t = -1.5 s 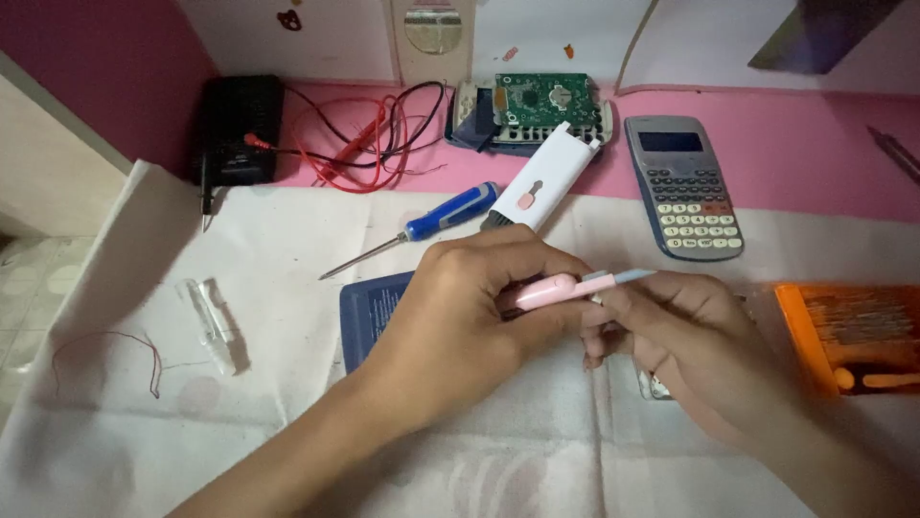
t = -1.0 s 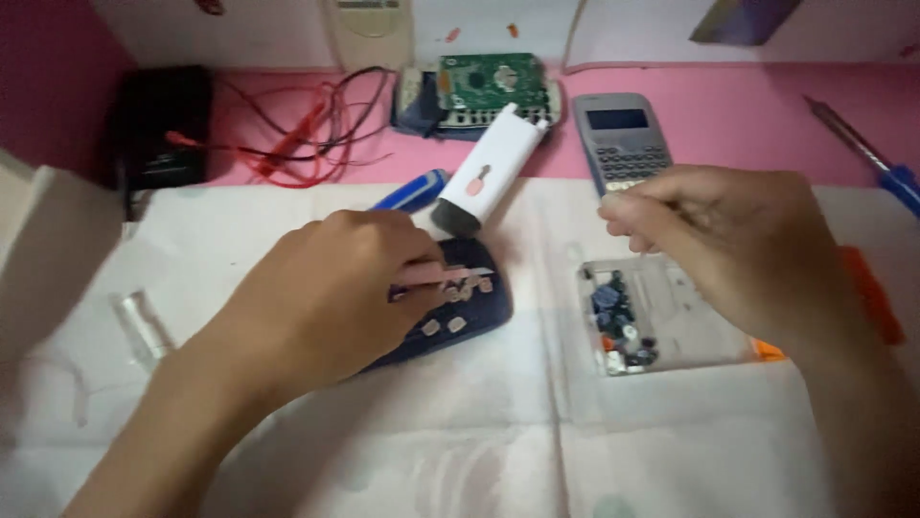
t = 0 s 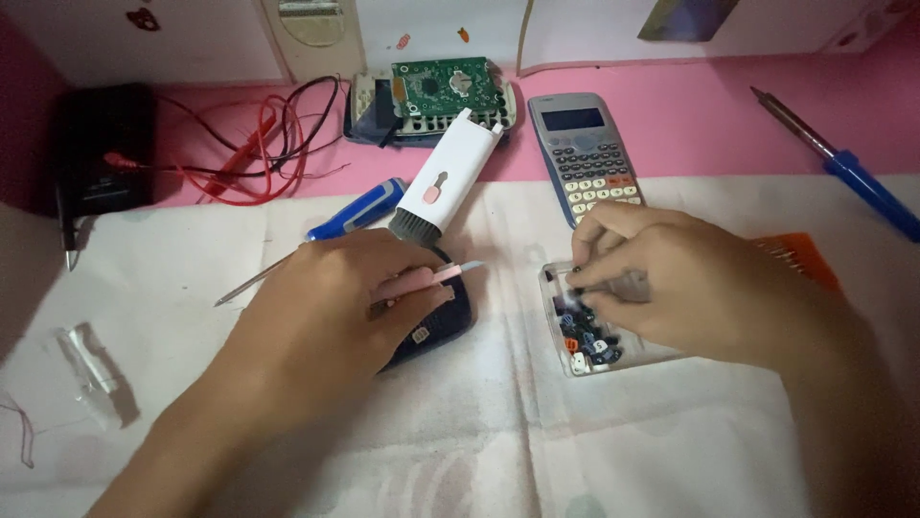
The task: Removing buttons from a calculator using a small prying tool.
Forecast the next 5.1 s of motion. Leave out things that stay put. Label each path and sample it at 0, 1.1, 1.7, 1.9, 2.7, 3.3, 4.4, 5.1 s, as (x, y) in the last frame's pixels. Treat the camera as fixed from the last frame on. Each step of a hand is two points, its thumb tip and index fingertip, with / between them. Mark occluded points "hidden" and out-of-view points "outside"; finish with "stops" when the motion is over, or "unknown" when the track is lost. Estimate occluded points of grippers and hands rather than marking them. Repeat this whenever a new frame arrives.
pink pen-shaped tool with grey tip: (420, 281) (457, 282) (463, 281) (476, 288) (482, 295) (480, 304) (477, 292) (473, 303)
small black calculator button: (576, 291) (513, 259) (532, 263) (537, 267) (531, 274) (531, 280) (520, 271) (521, 271)
left hand: (437, 293)/(433, 298) (486, 285)/(497, 260) (487, 288)/(492, 243) (501, 305)/(503, 251) (501, 304)/(503, 274) (502, 310)/(498, 295) (497, 309)/(507, 286) (494, 309)/(483, 298)
right hand: (589, 300)/(562, 294) (523, 275)/(526, 256) (525, 281)/(532, 258) (528, 287)/(543, 262) (534, 287)/(541, 241) (526, 296)/(541, 250) (519, 289)/(532, 241) (520, 290)/(531, 239)

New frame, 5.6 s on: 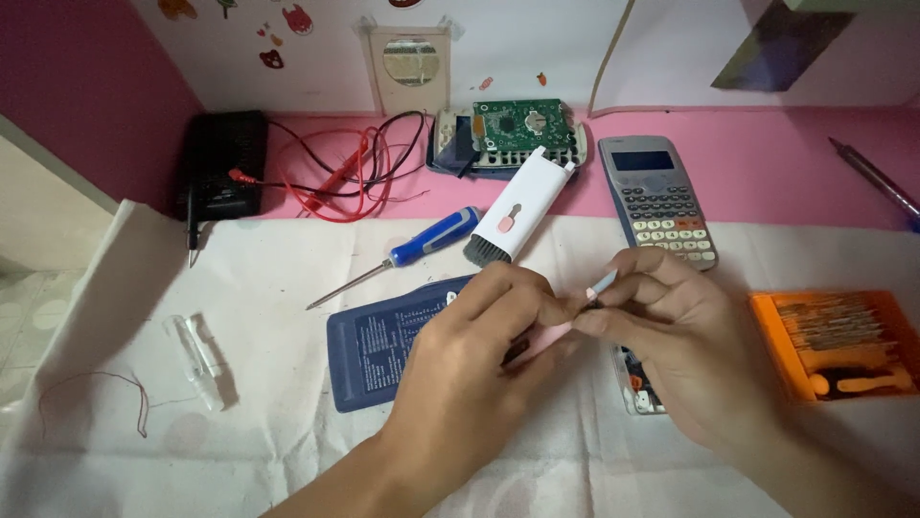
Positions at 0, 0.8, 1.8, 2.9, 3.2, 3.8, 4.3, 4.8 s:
pink pen-shaped tool with grey tip: (552, 332) (541, 313) (531, 305) (561, 317) stops
left hand: (571, 334)/(559, 337) (570, 321)/(560, 296) (561, 310)/(536, 304) (577, 329)/(580, 299) (586, 336)/(582, 312) (589, 339)/(581, 316) (579, 331)/(569, 302) (584, 333)/(578, 316)
right hand: (587, 317)/(605, 273) (591, 316)/(604, 274) (608, 300)/(592, 283) (595, 315)/(594, 274) (599, 314)/(601, 276) (601, 311)/(601, 277) stops

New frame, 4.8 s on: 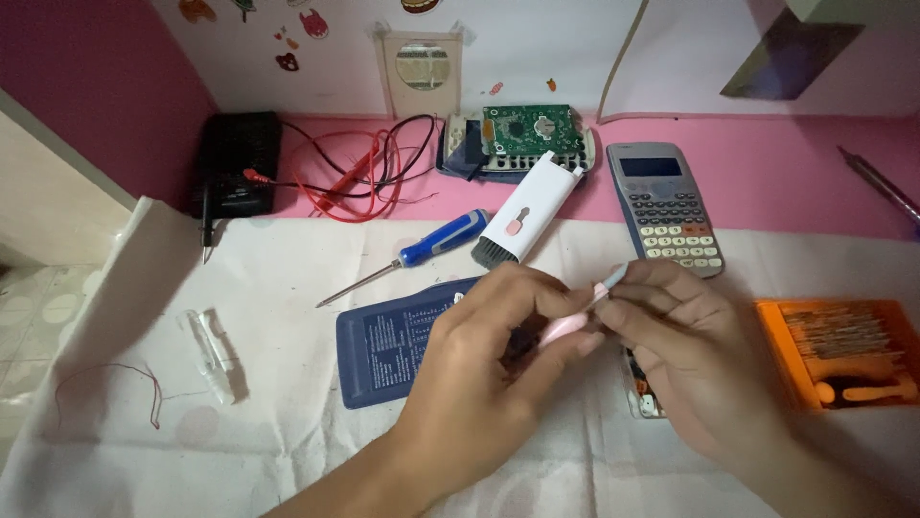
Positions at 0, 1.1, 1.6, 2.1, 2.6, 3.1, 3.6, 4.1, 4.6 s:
pink pen-shaped tool with grey tip: (571, 321) (522, 280) (549, 322) (464, 286) (461, 285) (483, 264) (486, 270) (512, 280) (575, 311)
small black calculator button: (602, 298) (606, 300) (601, 328) hidden hidden hidden hidden hidden hidden
small white calculator button: hidden hidden hidden (648, 408) (648, 408) (649, 409) (647, 411) (640, 342) (612, 297)
left hand: (594, 335)/(589, 318) (579, 322)/(572, 247) (593, 346)/(591, 325) (472, 301)/(475, 298) (475, 302)/(479, 286) (502, 276)/(492, 268) (506, 281)/(498, 269) (540, 289)/(542, 280) (585, 333)/(604, 263)
right hand: (614, 313)/(618, 281) (615, 310)/(610, 273) (606, 330)/(601, 285) (642, 318)/(636, 306) (651, 327)/(641, 322) (664, 394)/(652, 417) (646, 411)/(639, 427) (644, 361)/(650, 338) (618, 314)/(607, 289)

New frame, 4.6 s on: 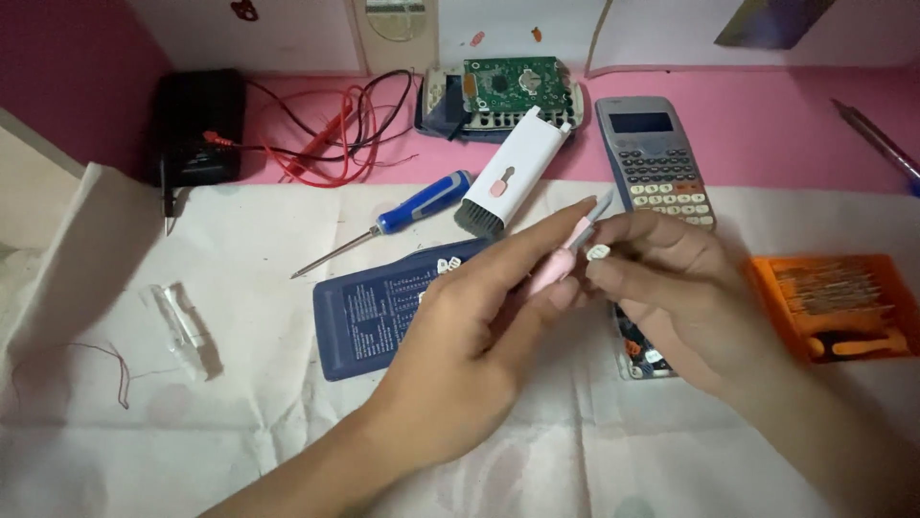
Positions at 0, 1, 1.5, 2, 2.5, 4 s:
pink pen-shaped tool with grey tip: (559, 263) (562, 284) (560, 285) (554, 266) (558, 277) (550, 276)
left hand: (569, 285)/(590, 212) (577, 301)/(608, 234) (572, 299)/(605, 239) (576, 291)/(591, 231) (575, 297)/(598, 239) (561, 295)/(590, 240)
right hand: (604, 270)/(593, 244) (606, 276)/(620, 217) (599, 271)/(615, 220) (598, 266)/(604, 218) stops

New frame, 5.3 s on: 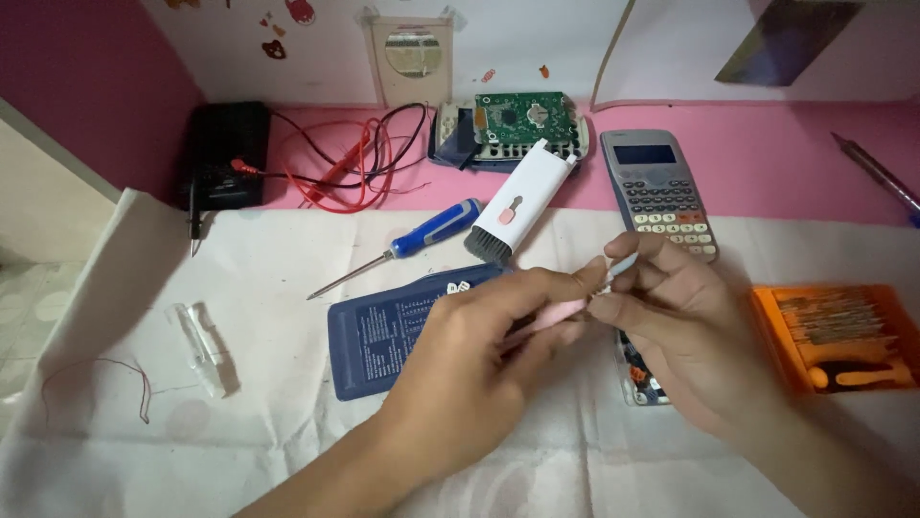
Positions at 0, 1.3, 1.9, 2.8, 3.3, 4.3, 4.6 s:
left hand: (569, 329)/(603, 279) (580, 323)/(596, 268) (587, 334)/(602, 298) (589, 342)/(609, 306) (584, 340)/(607, 298) stops
right hand: (601, 307)/(607, 254) (622, 275)/(605, 280) (624, 275)/(602, 276) (619, 301)/(613, 280) (614, 293)/(599, 276) (615, 291)/(605, 279) (608, 301)/(608, 276)

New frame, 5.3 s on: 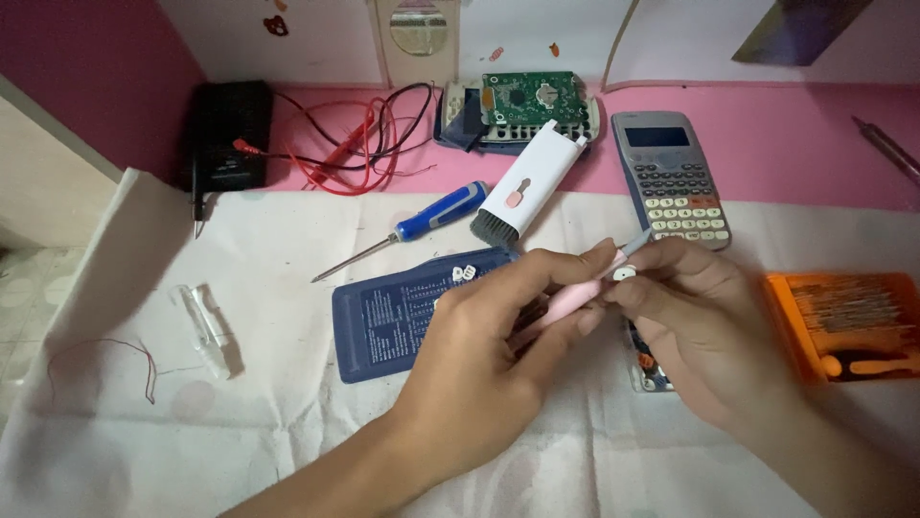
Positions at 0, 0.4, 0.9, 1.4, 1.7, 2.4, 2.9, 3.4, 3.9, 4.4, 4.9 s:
pink pen-shaped tool with grey tip: (578, 295) (576, 297) (577, 299) (576, 292) (576, 291) (579, 298) (569, 297) (569, 293) (572, 284) (545, 281) (458, 248)
small white calculator button: (624, 273) (622, 272) (627, 270) hidden hidden hidden hidden hidden hidden (600, 292) hidden
left hand: (592, 317)/(605, 282) (591, 315)/(608, 273) (591, 320)/(607, 288) (584, 313)/(608, 256) (590, 314)/(611, 260) (601, 321)/(624, 262) (583, 309)/(619, 244) (578, 312)/(616, 255) (582, 294)/(625, 261) (597, 318)/(600, 300) (473, 274)/(418, 293)
right hand: (624, 291)/(632, 265) (622, 286)/(622, 258) (621, 283)/(626, 237) (620, 277)/(623, 255) (627, 270)/(616, 257) (619, 291)/(603, 258) (621, 279)/(605, 265) (612, 290)/(616, 232) (620, 285)/(619, 233) (612, 288)/(584, 254) (644, 234)/(651, 220)

